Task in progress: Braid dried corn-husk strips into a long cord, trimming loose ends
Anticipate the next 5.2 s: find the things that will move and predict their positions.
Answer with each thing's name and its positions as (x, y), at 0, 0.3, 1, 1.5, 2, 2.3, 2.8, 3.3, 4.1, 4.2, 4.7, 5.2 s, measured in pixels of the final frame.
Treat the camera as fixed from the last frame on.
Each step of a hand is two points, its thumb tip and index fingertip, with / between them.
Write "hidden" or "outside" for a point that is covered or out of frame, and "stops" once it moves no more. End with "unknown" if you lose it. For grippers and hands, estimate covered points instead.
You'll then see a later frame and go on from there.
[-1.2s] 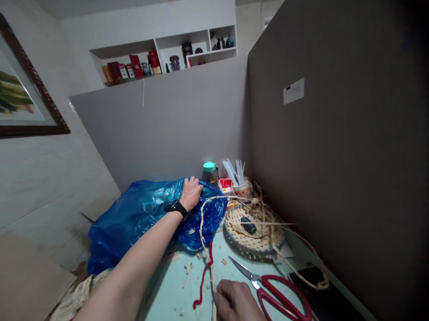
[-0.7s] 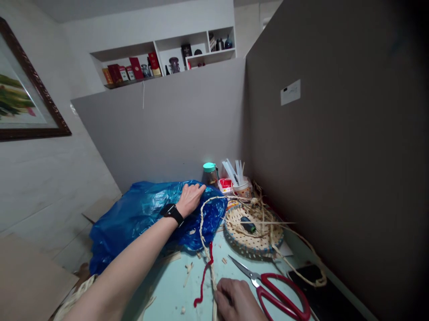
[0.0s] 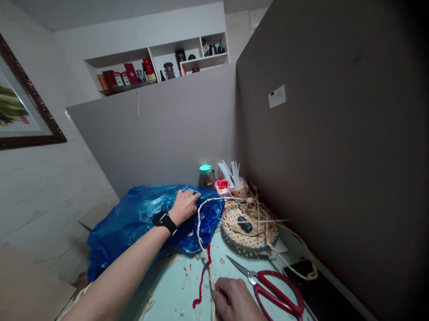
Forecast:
pale corn-husk strip with a wide end: hidden hidden (215, 187) (183, 244) (206, 304) (224, 307) (215, 281) (171, 244) (201, 249) (216, 232) (186, 289) outside
thin corn-husk strip: hidden hidden hidden hidden hidden hidden hidden (279, 249) (302, 293) stops
left hand: (194, 199)/(198, 201) (195, 200)/(196, 199) (207, 181)/(212, 181) (190, 172)/(189, 179) (216, 236)/(212, 237) (228, 257)/(225, 241) (214, 256)/(210, 252) (174, 230)/(173, 229) (195, 248)/(195, 246) (174, 233)/(172, 227) (196, 265)/(197, 263) (221, 305)/(216, 306)
right hand: (217, 292)/(217, 308) (219, 293)/(217, 307) (217, 290)/(215, 305) (217, 292)/(217, 299) (216, 267)/(212, 274) (223, 260)/(228, 267) (229, 259)/(237, 270) (264, 230)/(269, 247) (239, 265)/(241, 270) (244, 260)/(247, 267) (219, 299)/(230, 316) (222, 309)/(228, 314)

